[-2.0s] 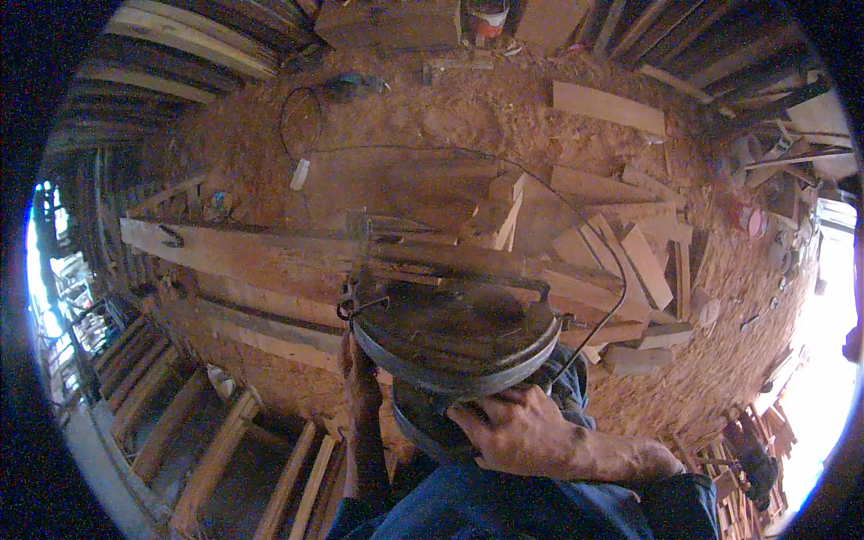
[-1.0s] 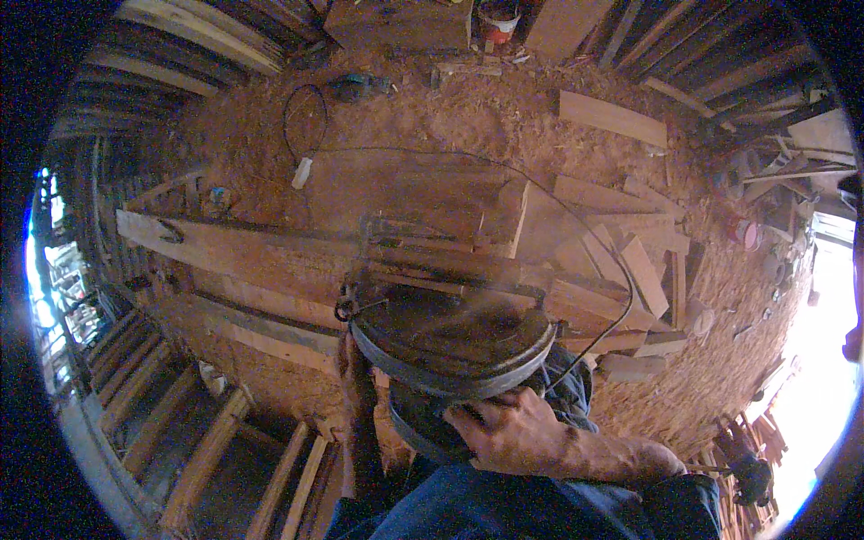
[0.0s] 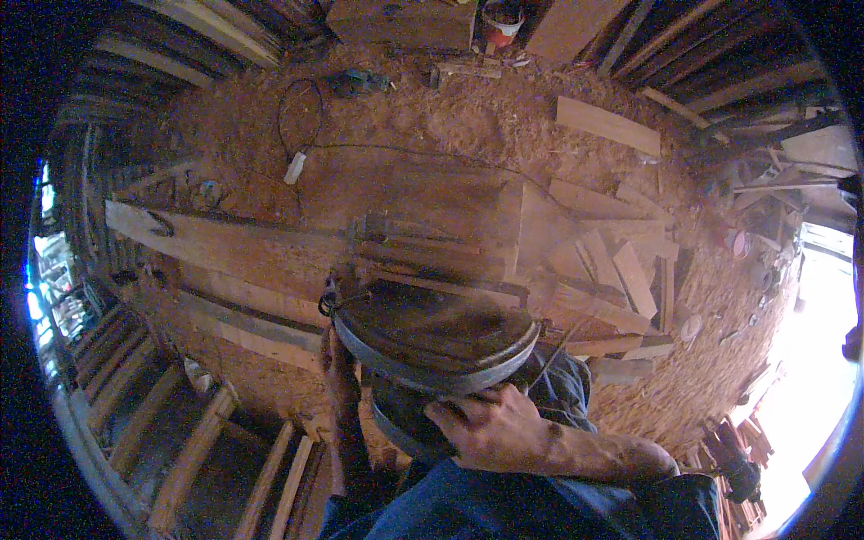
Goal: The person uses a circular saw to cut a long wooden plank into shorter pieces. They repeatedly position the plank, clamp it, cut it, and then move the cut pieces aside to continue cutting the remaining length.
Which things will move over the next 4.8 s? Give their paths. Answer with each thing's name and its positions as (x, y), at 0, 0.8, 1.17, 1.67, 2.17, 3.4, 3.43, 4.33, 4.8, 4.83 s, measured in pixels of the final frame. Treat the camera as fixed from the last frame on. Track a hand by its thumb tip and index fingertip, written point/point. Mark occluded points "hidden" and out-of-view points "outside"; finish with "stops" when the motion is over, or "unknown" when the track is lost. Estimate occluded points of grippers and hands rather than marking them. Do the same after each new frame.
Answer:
circular saw: (429, 348) (406, 345) (389, 341) (339, 330) (287, 355) (287, 396) (313, 423) (680, 510) (670, 500) (671, 499)
left hand: (331, 335)/(338, 320) (315, 330)/(326, 317) (303, 331)/(311, 317) (269, 328)/(276, 320) (242, 352)/(250, 347) (250, 348)/(259, 327) (255, 350)/(263, 325) (466, 299)/(444, 285) (448, 256)/(425, 242) (442, 252)/(421, 238)
right hand: (454, 453)/(425, 408) (424, 446)/(394, 403) (398, 435)/(370, 397) (325, 412)/(298, 377) (266, 404)/(241, 382) (349, 481)/(330, 476) (370, 488)/(364, 505) (675, 526)/(679, 521) (668, 515)/(672, 509) (668, 514)/(672, 508)

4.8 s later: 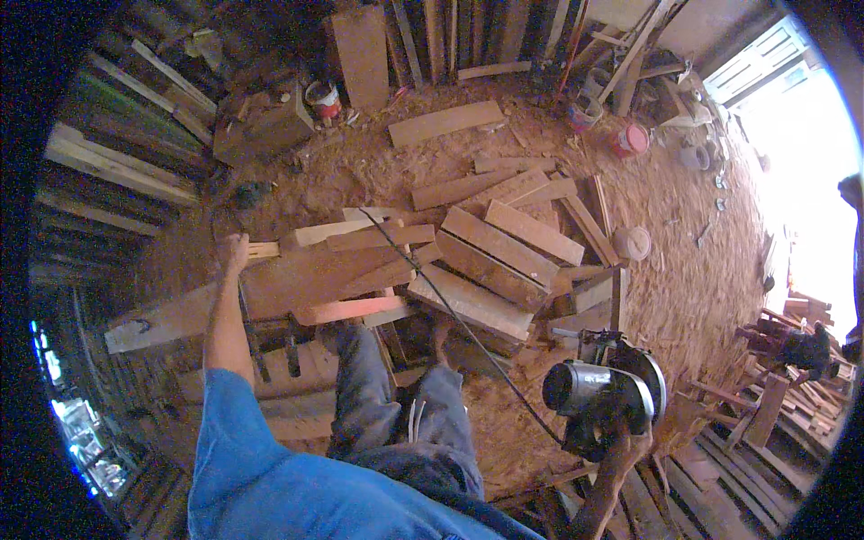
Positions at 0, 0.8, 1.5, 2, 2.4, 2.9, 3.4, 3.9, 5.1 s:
circular saw: (609, 389) (676, 297) (654, 49) outside outside (240, 64) (174, 200) (194, 292) (187, 281)
left hand: (245, 235)/(238, 235) (245, 248)/(236, 247) (252, 262)/(234, 272) (261, 265)/(239, 282) (269, 257)/(257, 285) (256, 241)/(264, 260) (247, 225)/(256, 246) (237, 228)/(238, 253) (210, 152)/(227, 142)
right hand: (622, 414)/(630, 405) (691, 302)/(698, 289) (668, 24)/(672, 19) outside outside (201, 76)/(196, 70) (156, 197)/(145, 204) (159, 286)/(164, 299) (150, 267)/(158, 279)

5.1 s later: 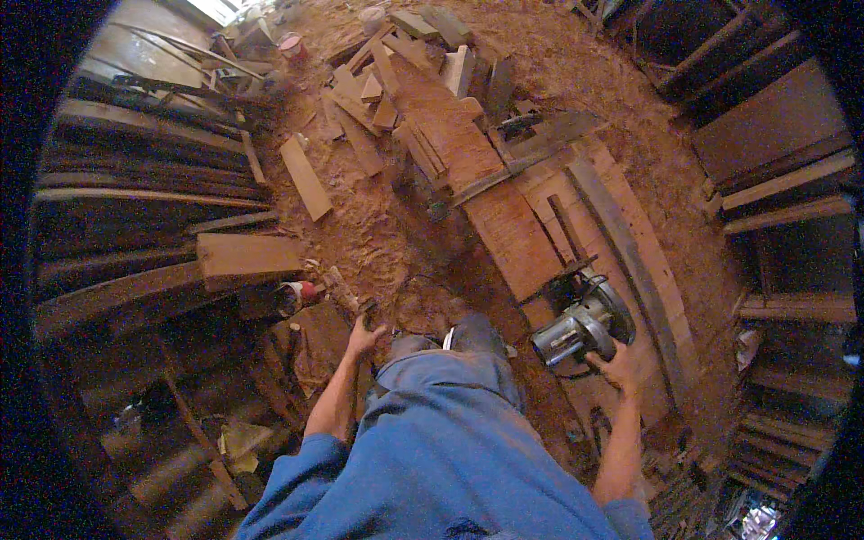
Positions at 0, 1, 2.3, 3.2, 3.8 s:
metal bar clamp: (497, 175) (497, 175) (540, 200) (542, 198) (549, 195)
left hand: (387, 325)/(372, 308) (385, 284)/(375, 281) (412, 159)/(416, 162) (402, 152)/(403, 156) (408, 154)/(407, 158)
right hand: (587, 357)/(599, 340) (605, 313)/(619, 310) (507, 123)/(501, 118) (497, 126)/(488, 119) (506, 123)/(499, 123)

